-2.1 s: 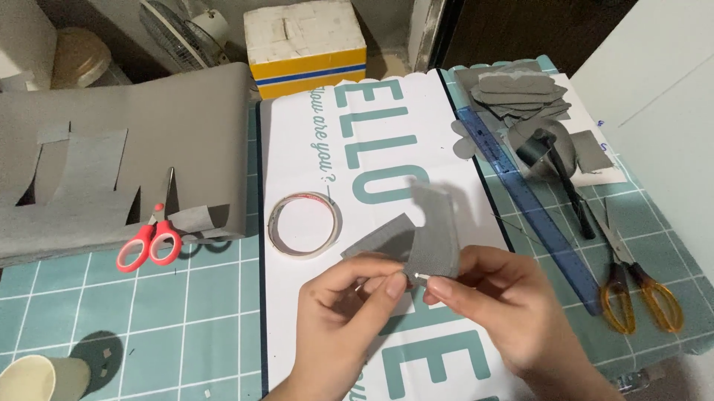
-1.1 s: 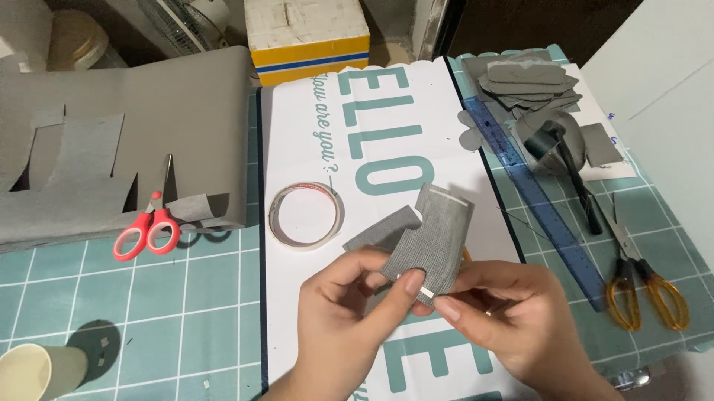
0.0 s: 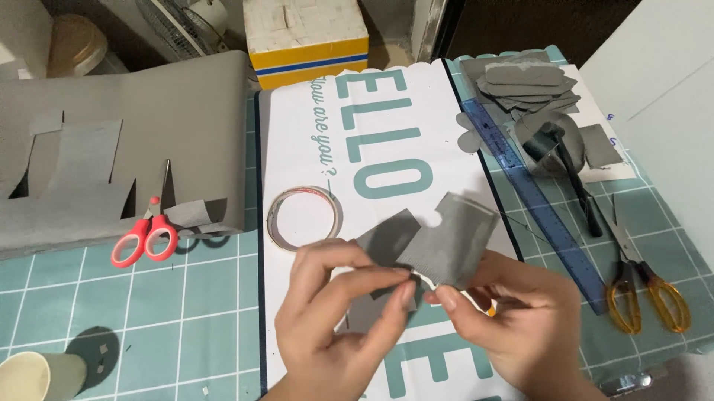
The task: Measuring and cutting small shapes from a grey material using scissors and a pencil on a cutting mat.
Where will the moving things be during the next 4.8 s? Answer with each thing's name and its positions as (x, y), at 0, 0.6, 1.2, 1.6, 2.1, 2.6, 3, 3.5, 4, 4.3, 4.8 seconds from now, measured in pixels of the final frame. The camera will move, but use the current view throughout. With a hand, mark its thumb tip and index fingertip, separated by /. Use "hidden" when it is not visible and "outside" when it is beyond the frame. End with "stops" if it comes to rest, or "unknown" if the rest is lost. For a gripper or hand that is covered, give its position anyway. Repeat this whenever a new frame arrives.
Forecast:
grey notched piece with clover cutout: (450, 245) (448, 249) (444, 246) (443, 247) (447, 239) (458, 257) (441, 289) (458, 306) (454, 302) (461, 298) (462, 302)
white tape backing strip: (424, 278) (418, 279) (419, 279) (424, 277) (264, 235) hidden hidden hidden hidden hidden hidden
white tape backing strip: (473, 205) (480, 211) (463, 206) (451, 207) (455, 199) (462, 221) (439, 236) (471, 272) (474, 275) (471, 280) hidden
left hand: (408, 282)/(395, 268) (417, 289)/(417, 280) (410, 287)/(411, 279) (406, 286)/(407, 280) (236, 232)/(237, 240) (7, 357)/(3, 354) (303, 310)/(324, 320) (450, 293)/(451, 280) (459, 297)/(469, 290) (454, 300)/(465, 291) (456, 309)/(464, 293)
right hand: (445, 287)/(449, 308) (441, 296)/(463, 313) (447, 293)/(436, 291) (444, 288)/(446, 300) (455, 285)/(448, 278) (474, 292)/(456, 279) (460, 339)/(448, 340) (504, 322)/(503, 285) (480, 283)/(479, 277) (474, 290)/(477, 277) (479, 294)/(480, 289)

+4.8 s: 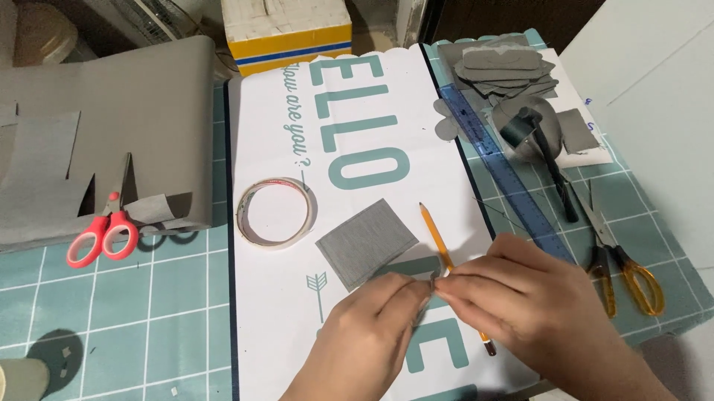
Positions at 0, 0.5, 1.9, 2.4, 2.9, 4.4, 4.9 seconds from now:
grey notched piece with clover cutout: (428, 295) (428, 294) (386, 286) (376, 289) (376, 289) (385, 260) (402, 234)
left hand: (421, 303)/(430, 286) (418, 301)/(426, 293) (378, 269)/(377, 236) (160, 348)/(174, 318) outside (383, 256)/(359, 252) (322, 212)/(310, 234)
right hand: (444, 287)/(445, 282) (441, 288)/(441, 279) (481, 266)/(479, 259) (435, 323)/(425, 320) (438, 315)/(427, 307) (385, 323)/(413, 290) (421, 233)/(413, 215)

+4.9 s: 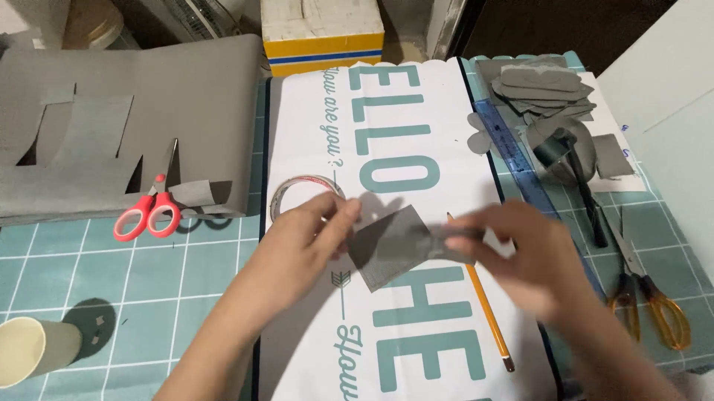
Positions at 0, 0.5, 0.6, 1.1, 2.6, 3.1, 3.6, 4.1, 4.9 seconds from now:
grey notched piece with clover cutout: (435, 243) (430, 219) (429, 221) (422, 246) (406, 272) stops
grey rectangular piece: (389, 247) (400, 259) stops
left hand: (361, 214)/(346, 234) (382, 280)/(364, 231) (381, 282)/(374, 236) (382, 236)/(381, 229) (365, 263)/(366, 269) stops
right hand: (454, 244)/(446, 225) (450, 212)/(442, 214) (450, 215)/(444, 218) (438, 238)/(433, 239) (430, 250)/(426, 252) stops

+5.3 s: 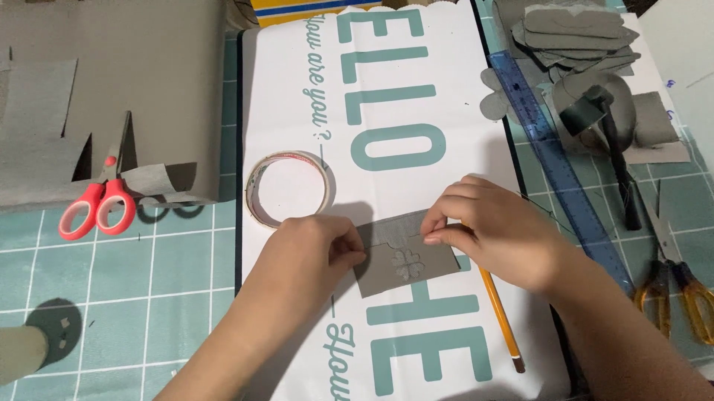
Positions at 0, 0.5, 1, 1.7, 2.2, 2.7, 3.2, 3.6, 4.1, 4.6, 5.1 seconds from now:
grey notched piece with clover cutout: (406, 265) (407, 264) (409, 261) (404, 264) (403, 266) (404, 268) (416, 265) (401, 242) (398, 235) (400, 247) (406, 259)
grey rectangular piece: (403, 244) (403, 244) (403, 244) (403, 244) (403, 244) (403, 244) (416, 251) (403, 221) (401, 214) (401, 227) (400, 243)
left hand: (352, 260)/(352, 265) (388, 290)/(399, 231) (383, 289)/(412, 269) (417, 348)/(406, 281) (350, 350)/(359, 322) (320, 322)/(350, 312) (362, 292)/(339, 236) (372, 259)/(373, 292) (368, 259)/(387, 268) (361, 255)/(364, 287) (343, 251)/(380, 267)
right hand: (429, 237)/(432, 238) (428, 238)/(433, 236) (426, 238)/(432, 236) (439, 272)/(433, 243) (456, 269)/(430, 240) (435, 274)/(418, 214) (426, 279)/(432, 246) (439, 228)/(436, 225) (447, 218)/(459, 249) (436, 251)/(459, 266) (444, 208)/(467, 243)

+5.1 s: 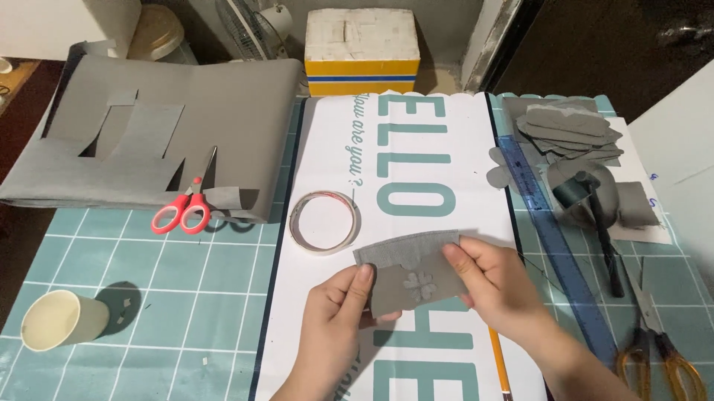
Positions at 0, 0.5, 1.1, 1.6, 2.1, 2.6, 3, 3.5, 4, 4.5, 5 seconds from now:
grey notched piece with clover cutout: (415, 284) (414, 288) (410, 283) (408, 296) (408, 296) (408, 304) (408, 306) (418, 317) (404, 300) (451, 356) (448, 357)
grey rectangular piece: (412, 271) (410, 272) (408, 267) (414, 277) (409, 279) (412, 289) (414, 292) (424, 302) (409, 285) (443, 349) (427, 349)
orange-handled scissors: (650, 331) (650, 331) (650, 331) (650, 331) (649, 331) (670, 345) (632, 335) (561, 317) (550, 316) (557, 326) (483, 353)
left hand: (367, 268)/(393, 288) (384, 279)/(396, 288) (390, 290)/(391, 278) (392, 297)/(398, 275) (392, 296)/(396, 273) (394, 292)/(398, 279) (389, 288)/(393, 274) (406, 310)/(405, 281) (415, 325)/(415, 322) outside/(477, 299) (461, 306)/(456, 300)
right hand: (450, 249)/(467, 282) (440, 260)/(433, 273) (494, 230)/(469, 244) (544, 328)/(543, 312) (629, 357)/(689, 386) (662, 379)/(701, 381) unknown

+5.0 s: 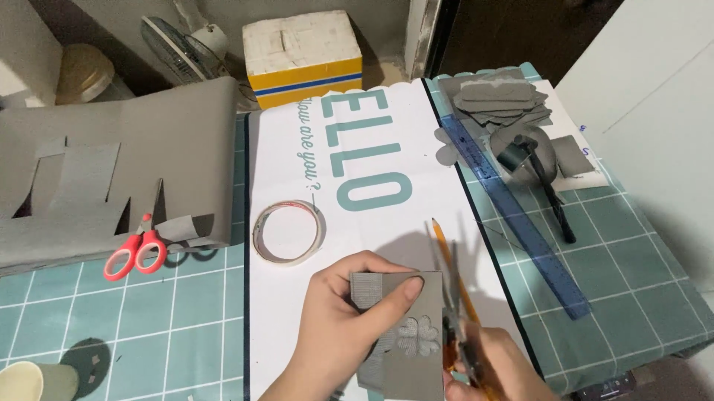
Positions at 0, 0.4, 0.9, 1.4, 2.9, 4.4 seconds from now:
grey notched piece with clover cutout: (414, 334) (412, 328) (410, 326) (408, 331) (403, 289) (382, 319)
grey rectangular piece: (396, 332) (394, 326) (393, 325) (391, 329) (392, 296) (380, 333)
orange-handled scissors: (459, 323) (450, 326) (450, 325) (450, 325) (532, 286) (439, 330)
left hand: (419, 283)/(414, 279) (415, 287)/(411, 284) (415, 288)/(411, 286) (415, 287)/(409, 282) (377, 258)/(362, 252) (404, 294)/(397, 296)
right hand: (439, 376)/(434, 355) (435, 369)/(426, 350) (433, 370)/(436, 354) (437, 363)/(429, 350) (445, 320)/(463, 299) (433, 378)/(443, 381)

